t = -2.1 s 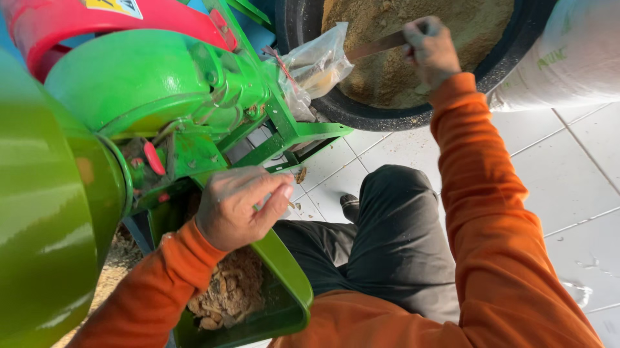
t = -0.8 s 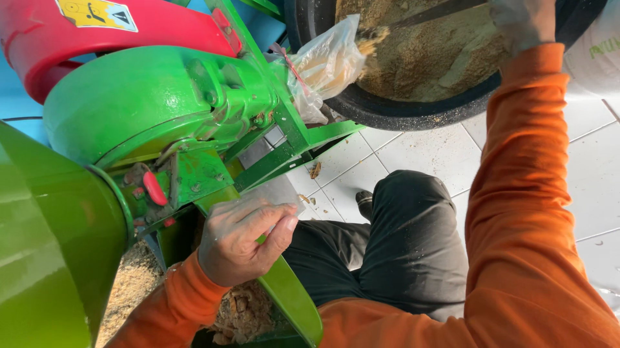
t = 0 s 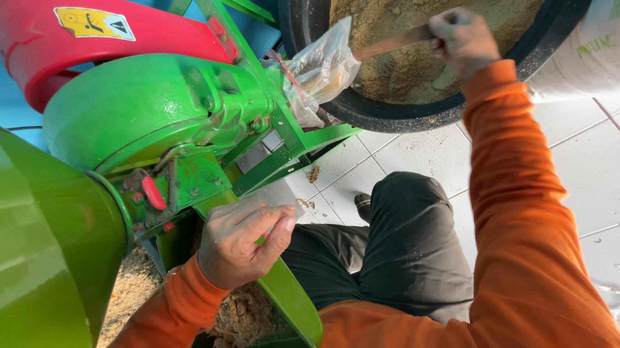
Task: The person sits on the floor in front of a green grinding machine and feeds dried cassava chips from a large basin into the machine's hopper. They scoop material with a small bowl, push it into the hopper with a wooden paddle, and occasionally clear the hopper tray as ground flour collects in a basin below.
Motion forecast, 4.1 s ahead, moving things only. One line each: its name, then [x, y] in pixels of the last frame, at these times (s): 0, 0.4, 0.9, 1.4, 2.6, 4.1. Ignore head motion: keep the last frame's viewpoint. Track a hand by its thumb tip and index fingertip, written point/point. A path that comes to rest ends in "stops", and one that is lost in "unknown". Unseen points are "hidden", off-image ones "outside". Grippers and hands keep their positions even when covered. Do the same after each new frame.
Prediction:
wooden paddle: [392, 43] hidden hidden hidden [365, 63] [354, 67]
left hand: [289, 217]/[286, 214] [286, 214]/[282, 209] [314, 197]/[311, 177] [319, 73]/[347, 57] [321, 65]/[326, 61] [330, 67]/[330, 69]
right hand: [433, 17]/[434, 21] [309, 70]/[305, 68] [296, 85]/[294, 78] [331, 67]/[329, 66] [380, 51]/[376, 48] [339, 65]/[336, 59]

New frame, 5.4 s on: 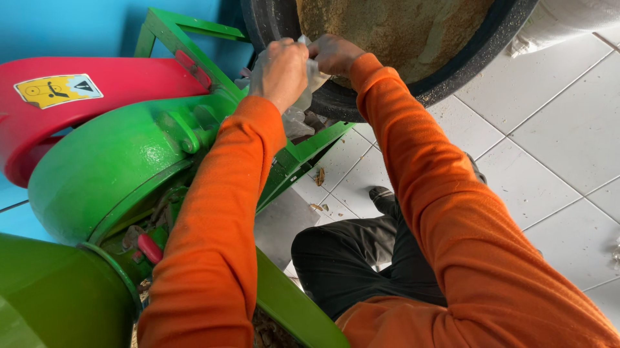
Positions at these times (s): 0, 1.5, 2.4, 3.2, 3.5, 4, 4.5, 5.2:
wooden paddle: hidden [376, 55] hidden [391, 60] [375, 90] [381, 57] [404, 35] [435, 6]
clear plastic bag: [298, 82] [303, 86] [338, 90] [311, 75] [309, 73] [306, 71] [294, 82] [294, 82]
left hand: [299, 64]/[300, 63] [292, 74]/[297, 67] [363, 218]/[371, 163] [295, 68]/[295, 64] [291, 74]/[292, 54] [324, 97]/[340, 64] [366, 250]/[357, 198] [341, 267]/[331, 246]
right hand: [303, 72]/[297, 62] [413, 31]/[406, 27] [388, 83]/[390, 84] [415, 60]/[406, 54] [394, 89]/[390, 87] [404, 77]/[401, 71] [412, 47]/[414, 51] [447, 13]/[454, 16]

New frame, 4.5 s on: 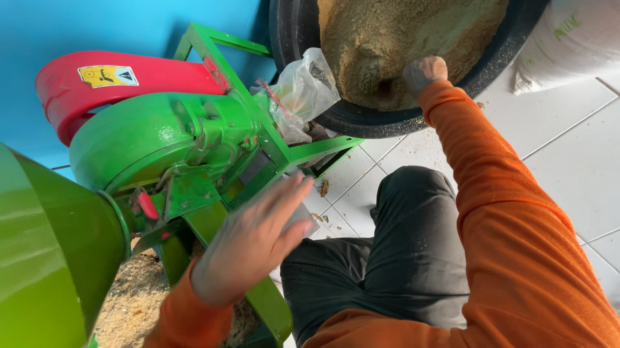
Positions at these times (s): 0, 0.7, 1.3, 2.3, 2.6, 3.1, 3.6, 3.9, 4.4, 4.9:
wooden paddle: [398, 61] [430, 38] hidden outside outside [169, 333] [174, 338] outside outside outside
small heap of cassava chips: [210, 276] [210, 276] [210, 276] [217, 290] [219, 280] [222, 274] [219, 280] [210, 294] [205, 303] [203, 300]
left hand: [308, 228]/[305, 181] [286, 240]/[276, 217] [205, 304]/[192, 285] [223, 265]/[216, 249] [225, 264]/[219, 244] [218, 267]/[217, 243] [205, 268]/[210, 246] [205, 285]/[212, 271] [208, 277]/[221, 272] [204, 282]/[218, 279]
right hand: [410, 72]/[413, 76] [440, 45]/[448, 48] [428, 106]/[432, 99] outside outside [210, 347]/outside outside outside outside outside

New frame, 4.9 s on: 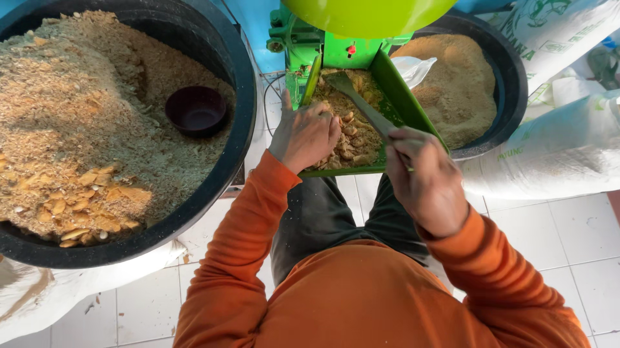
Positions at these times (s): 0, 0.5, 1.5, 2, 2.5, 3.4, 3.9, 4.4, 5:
wooden paddle: [371, 114] [380, 106] [404, 111] [440, 121] [417, 115] [419, 114] [419, 117] [388, 114] [390, 123]
small heap of cassava chips: [349, 124] [351, 120] [352, 119] [343, 130] [349, 126] [338, 127] stops
left hand: [336, 118]/[323, 130] [334, 126]/[325, 127] [333, 129]/[327, 118] [334, 107]/[327, 109] [330, 123]/[333, 113] [310, 107]/[319, 106] [313, 106]/[320, 111] [303, 109]/[303, 120] [303, 115]/[308, 122]
right hand: [394, 149]/[407, 147] [400, 148]/[411, 144] [422, 142]/[435, 139] [488, 152]/[503, 154] [447, 149]/[457, 147] [450, 147]/[462, 146] [447, 156]/[460, 151] [412, 152]/[418, 147] [404, 152]/[421, 151]

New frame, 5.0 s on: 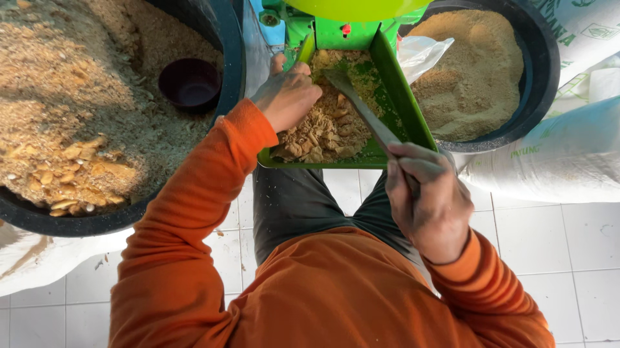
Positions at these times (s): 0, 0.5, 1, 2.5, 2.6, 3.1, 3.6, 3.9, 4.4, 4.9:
wooden paddle: [371, 119] [356, 98] [378, 100] [401, 114] [385, 104] [363, 98] [353, 109] [400, 116] [402, 122] [394, 106]
left hand: [295, 97]/[300, 105] [288, 107]/[290, 113] [301, 99]/[300, 107] [288, 135]/[284, 142] [291, 134]/[285, 140] [303, 93]/[301, 93] [303, 110]/[300, 110] [322, 99]/[323, 100] [315, 101]/[329, 100] [325, 81]/[320, 80]
right hand: [384, 152]/[401, 153] [361, 140]/[365, 136] [386, 140]/[394, 136] [420, 148]/[434, 145] [395, 142]/[405, 138] [379, 146]/[384, 137] [361, 148]/[365, 140] [424, 166]/[434, 162] [413, 161]/[425, 157] [399, 155]/[407, 150]

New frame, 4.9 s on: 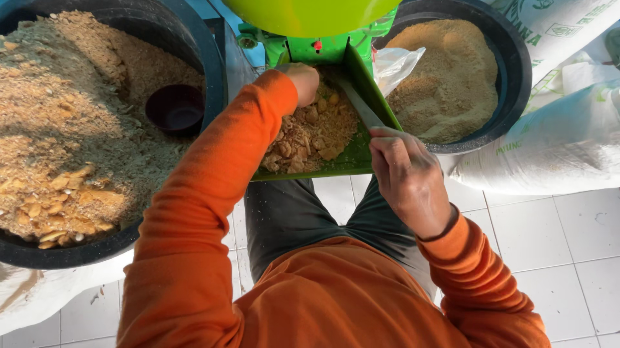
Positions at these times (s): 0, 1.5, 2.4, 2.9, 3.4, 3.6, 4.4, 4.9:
wooden paddle: [364, 110] [372, 106] [369, 121] [352, 114] [354, 111] [384, 132] [360, 121] [339, 129]
small heap of cassava chips: [315, 128] [311, 132] [298, 132] [298, 134] [301, 131] [301, 129] [300, 135] [302, 126]
left hand: [305, 95]/[301, 95] [324, 108]/[322, 111] [299, 109]/[295, 111] [300, 110]/[306, 111] [291, 111]/[294, 108] [300, 103]/[305, 102] [296, 119]/[292, 122] [297, 143]/[298, 121]
right hand: [375, 157]/[381, 151] [392, 139]/[399, 136] [377, 151]/[385, 149] [376, 152]/[384, 146] [371, 148]/[377, 142] [406, 167]/[415, 163] [375, 162]/[379, 157] [369, 172]/[375, 164]

